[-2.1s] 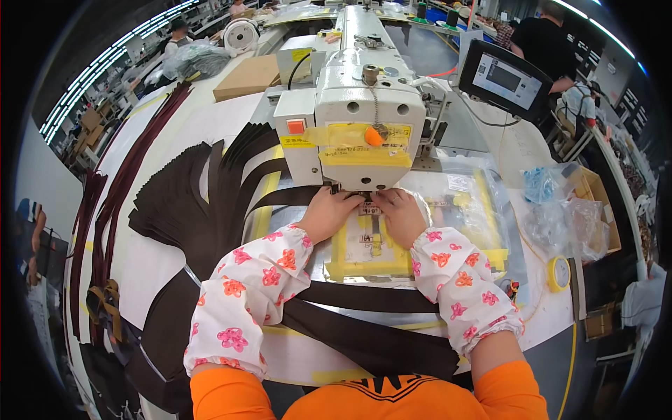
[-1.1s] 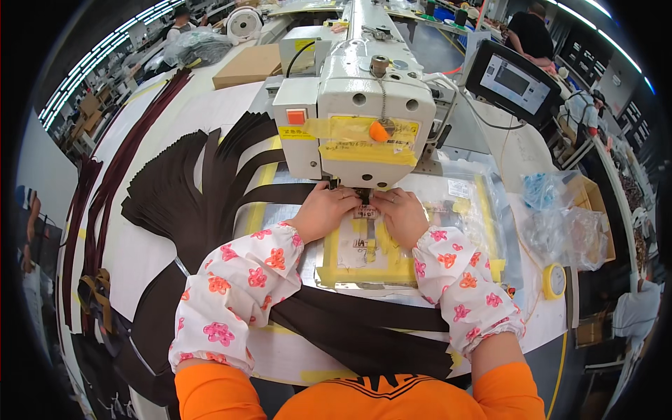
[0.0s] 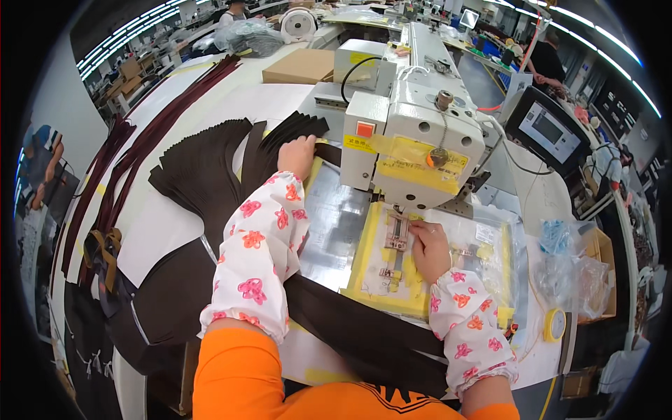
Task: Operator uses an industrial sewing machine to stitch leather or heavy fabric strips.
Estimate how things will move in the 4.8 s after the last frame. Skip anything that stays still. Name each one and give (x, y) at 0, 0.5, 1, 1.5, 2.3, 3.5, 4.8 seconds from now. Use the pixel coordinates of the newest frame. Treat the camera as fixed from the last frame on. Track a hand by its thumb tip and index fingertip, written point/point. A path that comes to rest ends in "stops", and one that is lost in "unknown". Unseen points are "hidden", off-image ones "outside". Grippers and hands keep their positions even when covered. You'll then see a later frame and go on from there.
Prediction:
tied bundle of dark brown fabric strips: (217, 225) (233, 245) (234, 247) (240, 248) (228, 243) (233, 247) (252, 224)
left hand: (314, 150)/(310, 144) (372, 305)/(363, 303) (370, 312)/(363, 307) (390, 250)/(375, 257) (386, 232)/(375, 245) (407, 223)/(409, 217) (399, 246)/(399, 229)
right hand: (421, 237)/(413, 227) (421, 237)/(415, 230) (401, 325)/(400, 318) (413, 288)/(428, 265) (415, 256)/(426, 227) (412, 223)/(417, 212) (413, 217)/(419, 210)

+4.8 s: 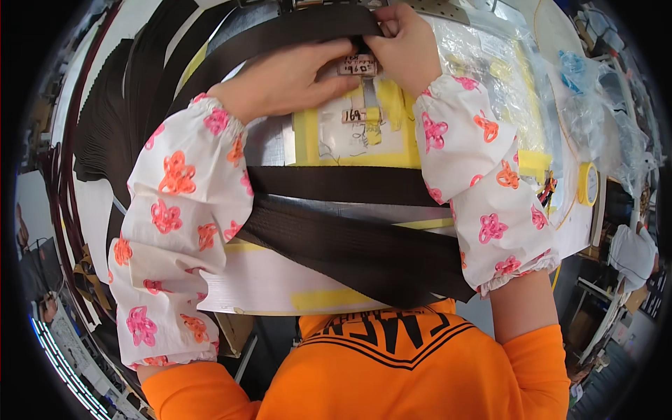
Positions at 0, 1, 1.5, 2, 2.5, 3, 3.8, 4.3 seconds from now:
tied bundle of dark brown fabric strips: (131, 163) (129, 189) (128, 184) (126, 183) (128, 187) (128, 188) (135, 190) (163, 164)
left hand: (352, 76)/(345, 52) (296, 75)/(311, 51) (323, 66)/(338, 56) (328, 72)/(337, 59) (329, 67)/(334, 60) (324, 67)/(334, 48) (321, 67)/(333, 47) (339, 63)/(344, 46)
right hand: (363, 31)/(371, 20) (341, 71)/(340, 47) (386, 71)/(362, 57) (374, 80)/(358, 59) (356, 59)/(359, 53) (371, 63)/(362, 46) (370, 72)/(357, 53) (395, 66)/(372, 47)

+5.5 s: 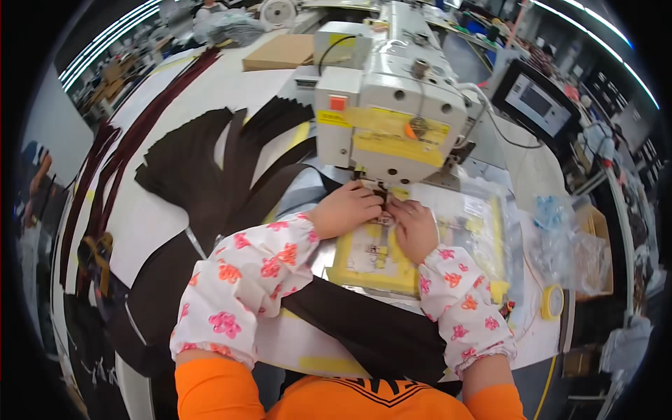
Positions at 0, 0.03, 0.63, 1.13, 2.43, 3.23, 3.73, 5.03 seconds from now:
tied bundle of dark brown fabric strips: (212, 229) (210, 229) (216, 225) (214, 233) (220, 235) (219, 238) (217, 232) (231, 227)
left hand: (370, 219)/(375, 213) (370, 219)/(375, 213) (366, 210)/(375, 206) (357, 195)/(364, 193) (367, 265)/(358, 262) (384, 196)/(389, 209) (385, 206)/(386, 200) (385, 224)/(386, 212)
right hand: (399, 222)/(392, 208) (398, 222)/(392, 209) (398, 218)/(391, 208) (394, 212)/(386, 200) (402, 229)/(400, 209) (410, 191)/(410, 183) (404, 193)/(409, 181) (397, 222)/(397, 200)

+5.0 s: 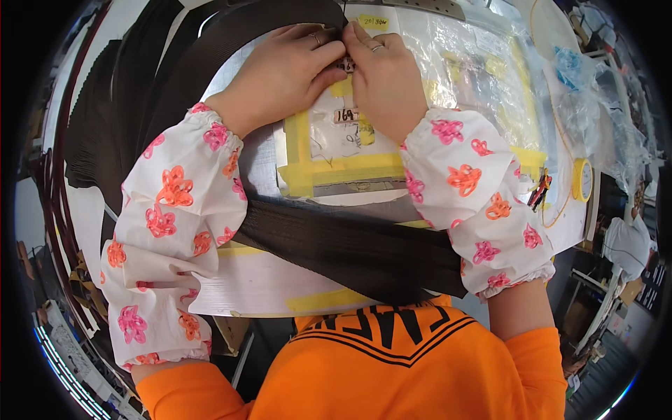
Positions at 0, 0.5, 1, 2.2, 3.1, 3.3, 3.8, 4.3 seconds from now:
tied bundle of dark brown fabric strips: (121, 189) (120, 194) (111, 194) (99, 218) (97, 200) (104, 193) (108, 212) (120, 199)
left hand: (336, 71)/(333, 54) (309, 64)/(328, 46) (308, 65)/(323, 45) (304, 53)/(311, 39) (319, 70)/(323, 60) (317, 73)/(322, 61) (301, 58)/(313, 45) (255, 44)/(259, 34)
right hand: (356, 63)/(347, 32) (362, 68)/(351, 41) (360, 78)/(346, 56) (363, 57)/(346, 49) (371, 70)/(347, 49) (364, 67)/(348, 50) (355, 55)/(339, 42) (338, 51)/(325, 38)

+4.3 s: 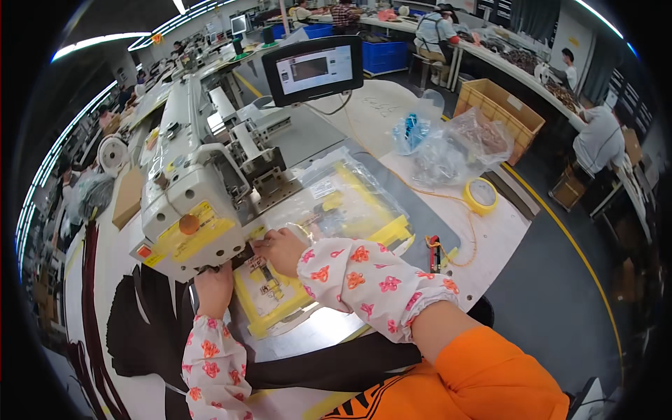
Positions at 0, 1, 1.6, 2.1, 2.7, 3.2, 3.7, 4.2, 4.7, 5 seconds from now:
tied bundle of dark brown fabric strips: (178, 367) (171, 371) (177, 364) (179, 364) (178, 369) (173, 365) (170, 357) (164, 357) (181, 366) (178, 368)
left hand: (225, 271)/(224, 264) (281, 331)/(279, 325) (247, 293)/(248, 293) (267, 272)/(275, 280) (261, 259)/(262, 251) (263, 266)/(264, 254) (262, 269)/(258, 257) (262, 273)/(262, 260) (250, 285)/(247, 270) (256, 274)/(257, 264)
right hand: (269, 258)/(258, 253) (285, 254)/(274, 255) (297, 294)/(277, 270) (271, 236)/(270, 231) (268, 239)/(262, 225) (263, 237)/(259, 227) (268, 239)/(266, 227) (278, 259)/(260, 249) (274, 264)/(264, 253) (283, 262)/(268, 256)

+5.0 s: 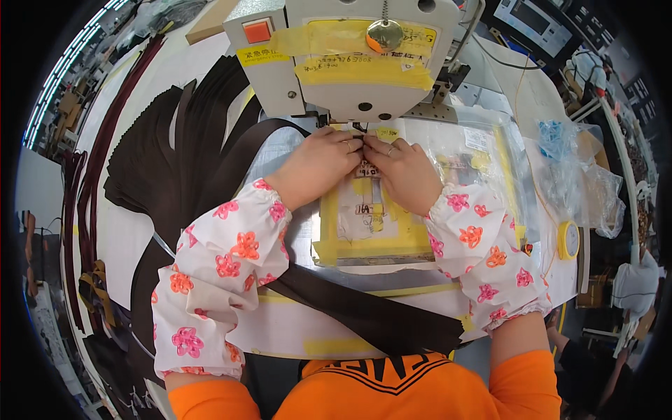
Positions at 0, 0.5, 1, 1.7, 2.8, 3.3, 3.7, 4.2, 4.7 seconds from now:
tied bundle of dark brown fabric strips: (176, 231) (177, 226) (173, 222) (174, 229) (171, 222) (173, 235) (174, 234) (164, 219) (166, 238)
left hand: (349, 166)/(358, 155) (346, 167)/(351, 155) (335, 159)/(343, 147) (333, 154)/(336, 149) (352, 168)/(356, 157) (341, 154)/(348, 147) (321, 140)/(323, 135) (259, 116)/(249, 107) (332, 237)/(326, 228)
right hand: (385, 172)/(371, 154) (377, 176)/(372, 162) (366, 170)/(360, 153) (371, 159)/(361, 146) (383, 164)/(373, 152) (376, 157)/(366, 145) (374, 153)/(361, 136) (386, 170)/(373, 161) (382, 171)/(372, 162)

